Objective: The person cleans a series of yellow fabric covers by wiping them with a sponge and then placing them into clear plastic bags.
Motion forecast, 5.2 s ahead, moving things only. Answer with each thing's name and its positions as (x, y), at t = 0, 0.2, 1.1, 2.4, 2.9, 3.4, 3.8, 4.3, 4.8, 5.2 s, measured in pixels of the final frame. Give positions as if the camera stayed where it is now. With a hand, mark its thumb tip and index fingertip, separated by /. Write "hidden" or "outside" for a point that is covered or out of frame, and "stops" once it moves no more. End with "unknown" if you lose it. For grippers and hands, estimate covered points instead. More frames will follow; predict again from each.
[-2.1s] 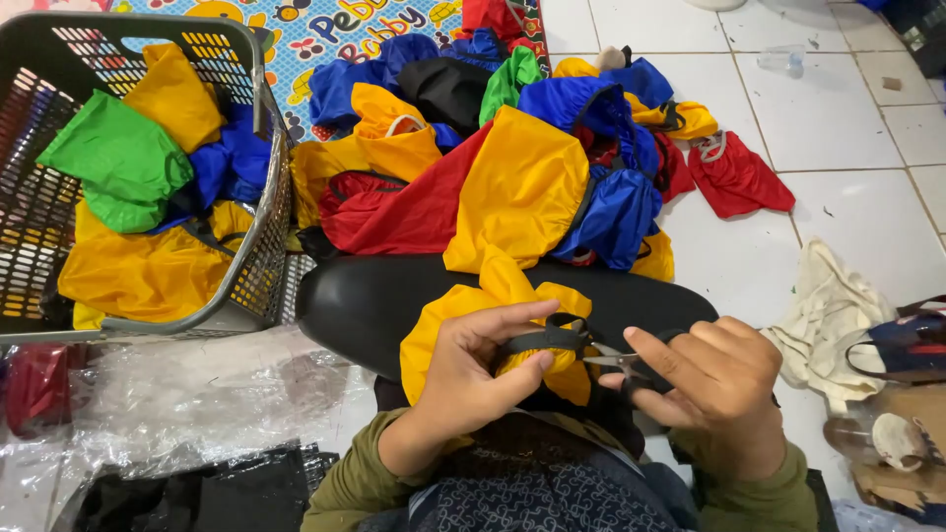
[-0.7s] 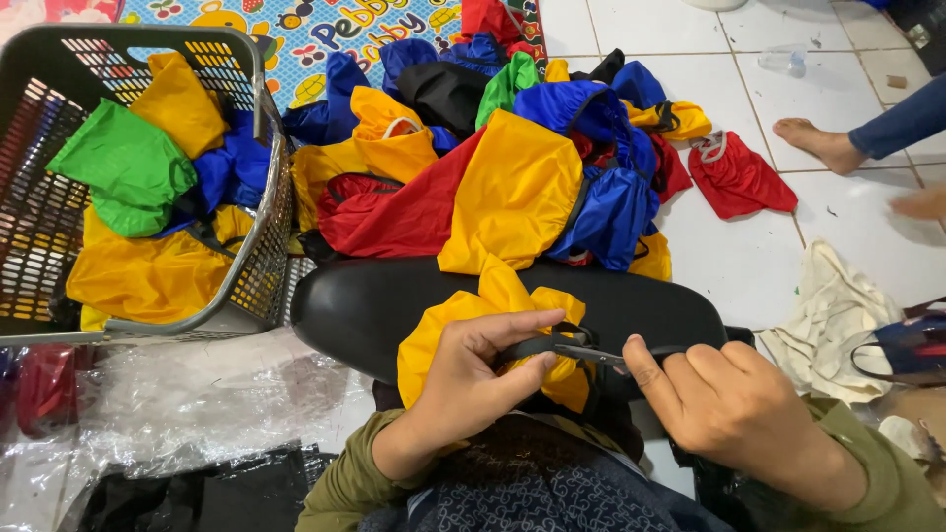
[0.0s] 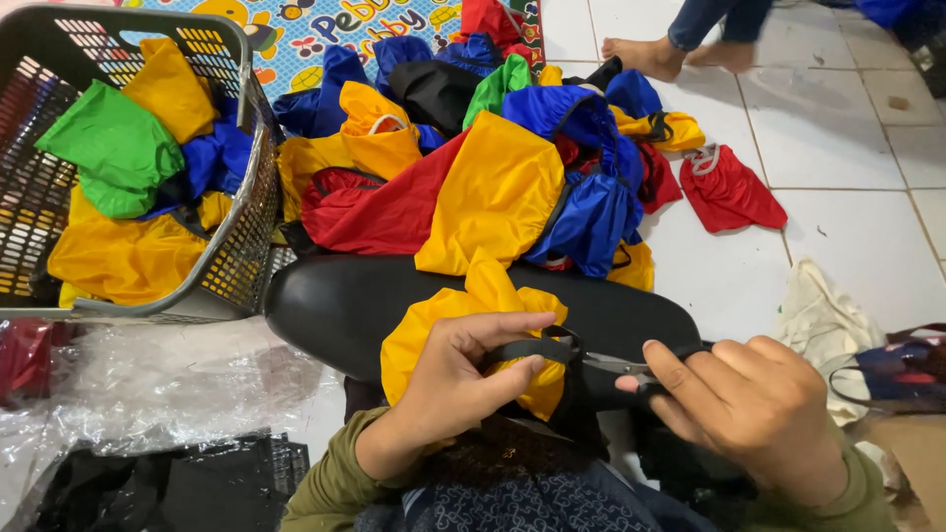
yellow fabric cover with dark elastic trim: (466, 313) (496, 298) (386, 279) (421, 338) (420, 334) (424, 333) (426, 338) (488, 324) (505, 350) (493, 379)
black-handled scissors: (639, 371) (650, 342) (505, 345) (572, 389) (571, 384) (631, 367) (544, 384) (638, 394) (721, 376) (556, 383)
left hand: (538, 360)/(555, 318) (569, 337)/(580, 298) (430, 329)/(452, 296) (496, 389)/(510, 342) (505, 384)/(516, 338) (488, 378)/(507, 343) (503, 394)/(531, 383) (476, 328)/(488, 326) (379, 354)/(380, 356) (456, 356)/(474, 335)
right hand: (633, 385)/(651, 350) (656, 361)/(656, 322) (507, 365)/(521, 320) (575, 415)/(580, 368) (580, 387)/(577, 362) (588, 375)/(615, 329) (513, 390)/(525, 354) (598, 374)/(628, 358) (690, 348)/(732, 344) (514, 393)/(534, 342)

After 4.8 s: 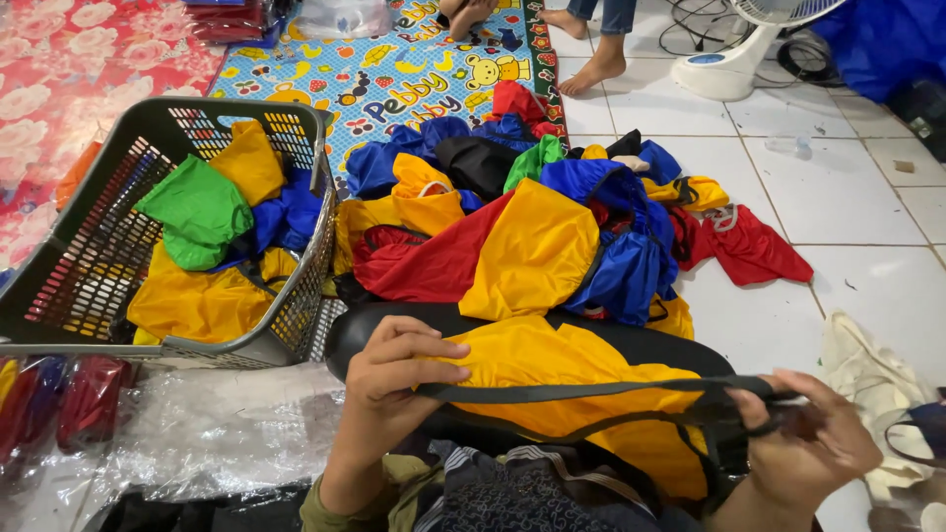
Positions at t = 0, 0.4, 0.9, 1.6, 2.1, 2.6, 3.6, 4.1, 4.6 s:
yellow fabric cover with dark elastic trim: (569, 377) (561, 403) (568, 321) (539, 346) (470, 363) (560, 378) (576, 392) (560, 375) (560, 370)
black-handled scissors: (776, 406) (620, 408) (829, 405) (723, 341) (599, 401) (671, 385) (690, 372) (717, 331) (745, 345)
left hand: (463, 374)/(465, 375) (526, 382)/(544, 360) (426, 326)/(436, 317) (456, 304)/(465, 306) (566, 391)/(568, 373) (578, 409)/(571, 349) (509, 394)/(557, 377) (490, 312)/(470, 353) (493, 328)/(522, 324)
right hand: (742, 379)/(782, 375) (578, 420)/(597, 369) (784, 376)/(862, 407) (697, 334)/(722, 306) (606, 388)/(581, 363) (641, 365)/(654, 349) (666, 347)/(690, 339) (666, 332)/(682, 318) (690, 337)/(711, 330)

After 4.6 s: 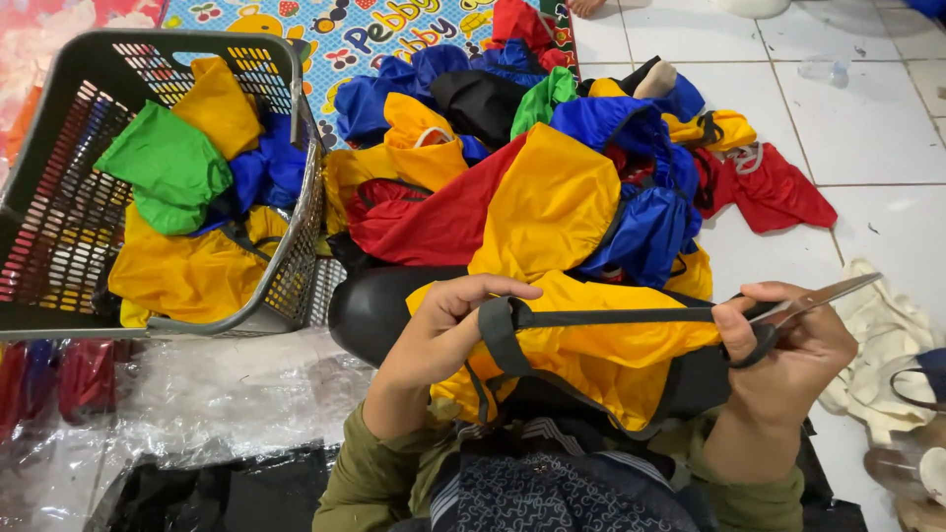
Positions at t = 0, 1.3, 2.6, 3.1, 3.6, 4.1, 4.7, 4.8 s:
yellow fabric cover with dark elastic trim: (576, 343) (534, 304) (556, 321) (551, 316) (546, 315) (538, 314) stops
black-handled scissors: (783, 312) (624, 346) (609, 358) (628, 360) (612, 356) (597, 359) stops
left hand: (504, 302)/(535, 296) (539, 317)/(541, 266) (566, 339)/(564, 265) (553, 328)/(544, 252) (560, 336)/(548, 260) (551, 345)/(538, 268) stops
right hand: (720, 303)/(744, 294) (584, 370)/(617, 307) (620, 364)/(618, 336) (586, 389)/(628, 341) (612, 364)/(619, 337) (595, 358)/(608, 337) (584, 368)/(606, 341) (611, 362)/(608, 341)

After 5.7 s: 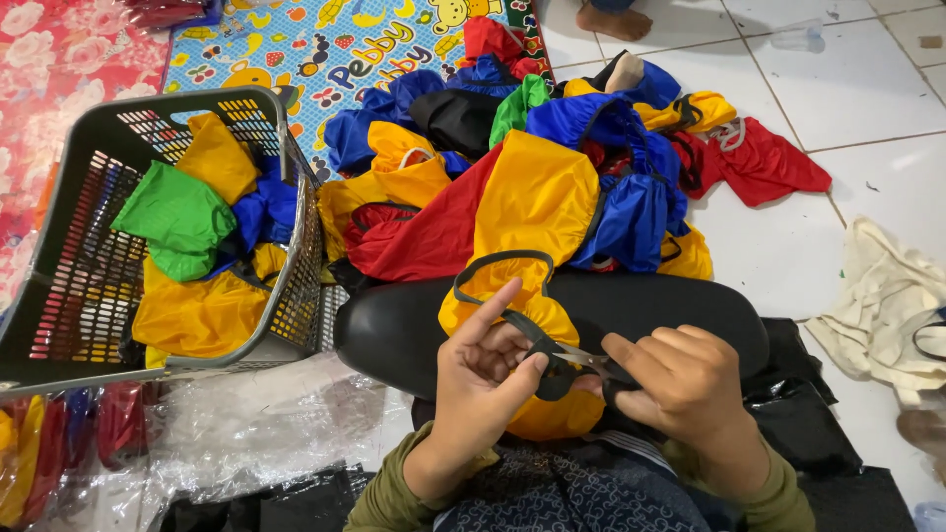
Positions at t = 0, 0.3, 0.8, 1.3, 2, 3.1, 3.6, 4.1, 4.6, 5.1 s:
yellow fabric cover with dark elastic trim: (529, 332) (529, 329) (527, 328) (530, 334) (528, 336) (516, 324) (502, 322) (514, 327) (525, 328) (536, 330)
black-handled scissors: (603, 366) (601, 360) (606, 359) (613, 358) (600, 359) (602, 370) (583, 365) (591, 361) (597, 363) (608, 362)
left hand: (543, 352)/(515, 278) (545, 354)/(513, 279) (542, 351)/(511, 276) (546, 355)/(517, 282) (542, 358)/(516, 280) (551, 353)/(502, 293) (542, 346)/(490, 311) (540, 343)/(491, 276) (550, 354)/(509, 276) (559, 356)/(522, 276)
right hand: (632, 362)/(613, 348) (622, 351)/(611, 339) (633, 354)/(621, 340) (636, 347)/(632, 345) (622, 353)/(615, 339) (578, 387)/(608, 355) (576, 368)/(584, 365) (571, 359)/(596, 347) (630, 365)/(613, 351) (637, 360)/(620, 344)

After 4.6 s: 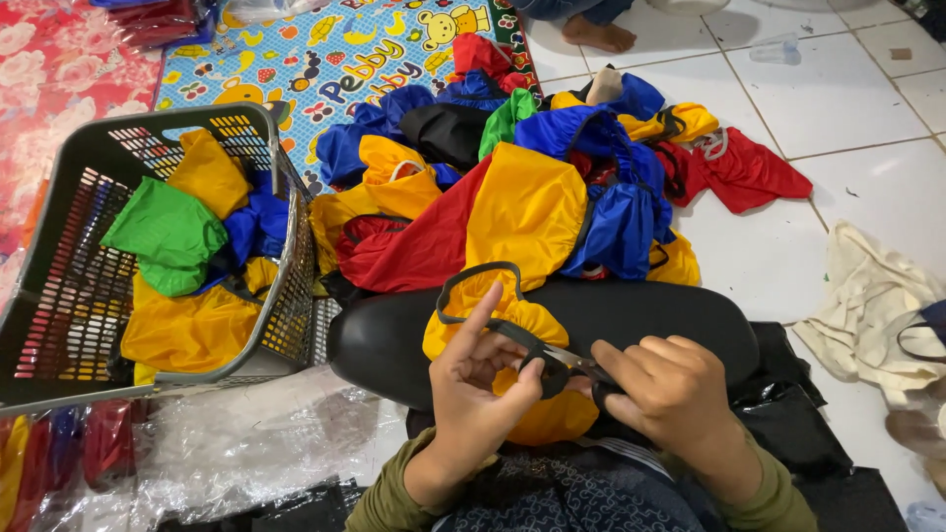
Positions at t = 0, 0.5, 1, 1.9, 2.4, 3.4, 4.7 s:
yellow fabric cover with dark elastic trim: (514, 334) (525, 336) (537, 340) (497, 361) (489, 336) (579, 381) (567, 278)
black-handled scissors: (587, 368) (598, 367) (603, 371) (580, 335) (679, 367) (894, 331) (889, 367)
left hand: (540, 359)/(497, 283) (549, 361)/(511, 283) (560, 368)/(525, 285) (496, 411)/(454, 292) (526, 386)/(522, 392) (391, 347)/(402, 341) (382, 334)/(378, 330)
right hand: (620, 369)/(602, 356) (626, 365)/(609, 348) (631, 373)/(613, 357) (535, 348)/(546, 343) (600, 362)/(619, 350) (864, 292)/(877, 294) (841, 348)/(863, 337)

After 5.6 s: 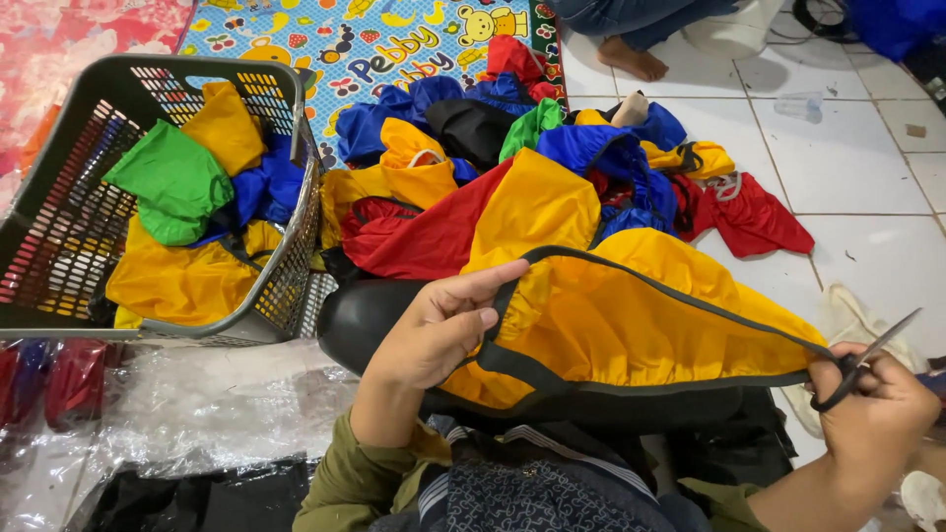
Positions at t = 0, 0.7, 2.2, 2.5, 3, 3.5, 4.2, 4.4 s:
yellow fabric cover with dark elastic trim: (628, 325) (545, 337) (587, 358) (581, 326) (587, 327) (551, 230) (519, 299) (519, 299)
black-handled scissors: (857, 365) (649, 384) (700, 351) (712, 349) (820, 344) (818, 368) (778, 437) (749, 499)
left hand: (495, 313)/(523, 264) (579, 404)/(617, 384) (572, 369)/(576, 347) (473, 320)/(495, 311) (374, 309)/(388, 322) (336, 270)/(356, 288) (347, 338)/(340, 335) (361, 338)/(363, 337)
right hand: (818, 355)/(830, 347) (610, 390)/(625, 372) (655, 340)/(673, 331) (678, 329)/(693, 324) (768, 318)/(792, 317) (772, 339)/(788, 337) (744, 440)/(788, 480) (706, 474)/(741, 509)

